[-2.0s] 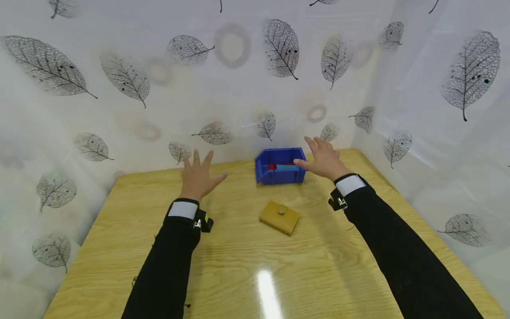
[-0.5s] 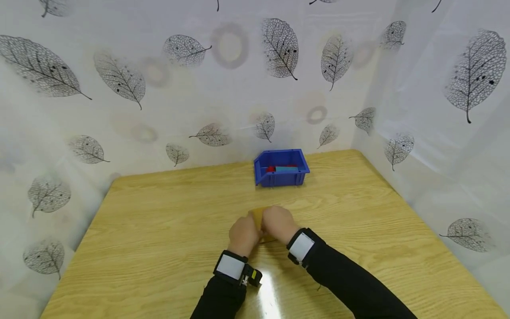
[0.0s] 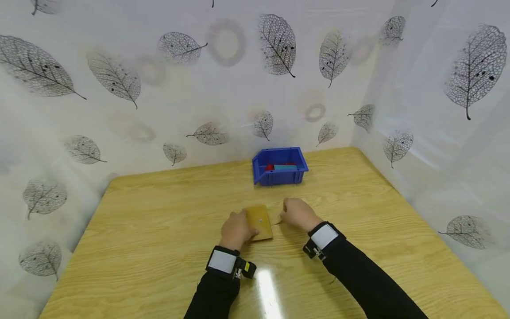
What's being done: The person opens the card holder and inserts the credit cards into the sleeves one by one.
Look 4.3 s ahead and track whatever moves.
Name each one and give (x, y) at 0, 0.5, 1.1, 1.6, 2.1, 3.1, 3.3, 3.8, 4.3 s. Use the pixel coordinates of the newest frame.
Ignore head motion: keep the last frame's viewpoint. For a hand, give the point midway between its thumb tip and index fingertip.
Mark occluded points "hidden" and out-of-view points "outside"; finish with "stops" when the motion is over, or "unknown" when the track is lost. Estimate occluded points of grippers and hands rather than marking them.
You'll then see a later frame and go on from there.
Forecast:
mustard yellow card holder: (258, 222) (261, 218) (246, 224) stops
left hand: (251, 222) (262, 220) (226, 222) (215, 233) (248, 221) (258, 219) (258, 219) (244, 214) (218, 224)

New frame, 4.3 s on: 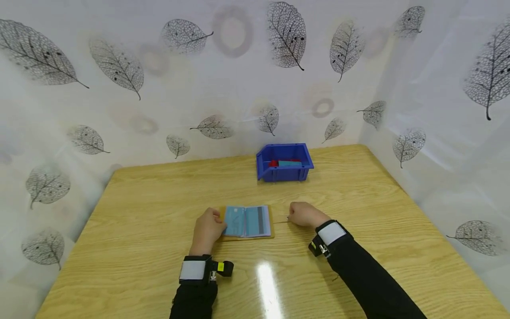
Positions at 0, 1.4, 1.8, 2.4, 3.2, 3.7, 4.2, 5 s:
left hand: (220, 220) (263, 214) (242, 211) (226, 216) (249, 213) (262, 218) (264, 218) (233, 211)

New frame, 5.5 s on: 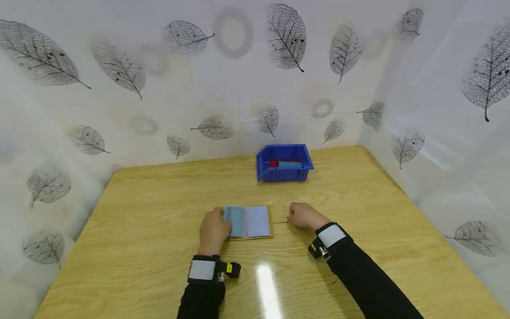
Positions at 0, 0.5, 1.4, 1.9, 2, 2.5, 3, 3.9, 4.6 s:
blue plastic bin: (284, 164) (284, 164) (286, 173) (290, 183) stops
red card with black stripe: (274, 164) (274, 164) (274, 164) (275, 183) (276, 182) (276, 184) (275, 184) (279, 185) (280, 177)
left hand: (225, 217) (225, 219) (223, 219) (231, 221) stops
right hand: (289, 219) (288, 210) (283, 174) (280, 183) (278, 183) (280, 183) (281, 182) (280, 184) (281, 167)

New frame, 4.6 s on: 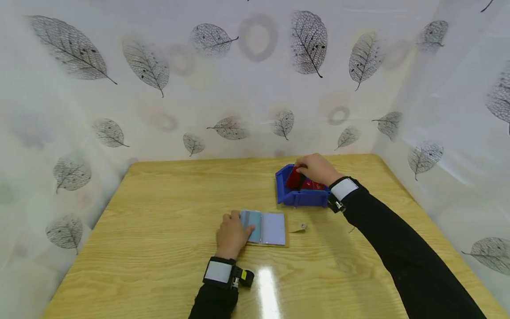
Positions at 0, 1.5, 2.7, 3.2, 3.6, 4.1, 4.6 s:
red card with black stripe: (296, 179) (255, 224) (257, 225) (257, 230) (264, 225) (277, 227) (278, 226)
left hand: (246, 222) (250, 217) (251, 220) (252, 222) (257, 218) (268, 220) (258, 226)
right hand: (295, 170) (279, 231) (279, 232) (279, 232) (279, 230) (278, 228) (280, 227)

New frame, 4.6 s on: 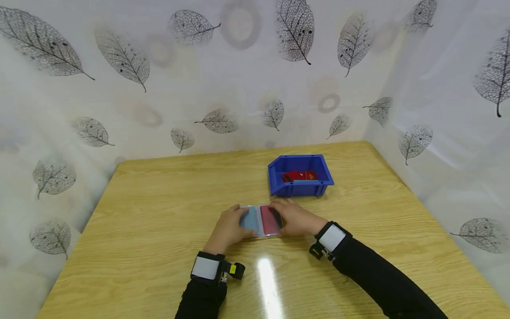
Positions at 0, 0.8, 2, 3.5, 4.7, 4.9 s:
red card with black stripe: (271, 220) (264, 217) (250, 219) (247, 224) stops
right hand: (273, 220) (267, 209) (248, 234) (295, 183) (294, 180) (295, 175)

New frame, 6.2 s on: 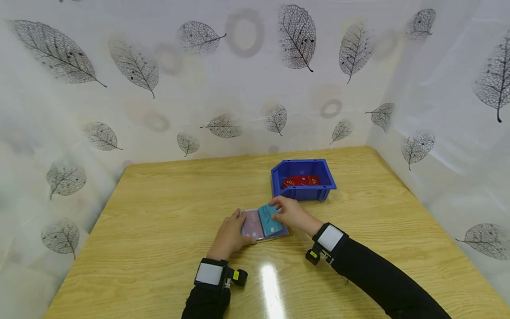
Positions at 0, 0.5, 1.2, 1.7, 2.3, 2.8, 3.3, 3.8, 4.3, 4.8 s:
teal credit card: (270, 220) (269, 224) (264, 220) (258, 222) (251, 224) stops
red card with gold print: (300, 182) (300, 182) (300, 182) (300, 182) (300, 182) (300, 182) (300, 182) (286, 181) (286, 180) (289, 177)
right hand: (270, 212) (268, 217) (263, 214) (259, 216) (254, 221) (246, 224) (268, 190) (297, 185) (298, 186) (297, 179)

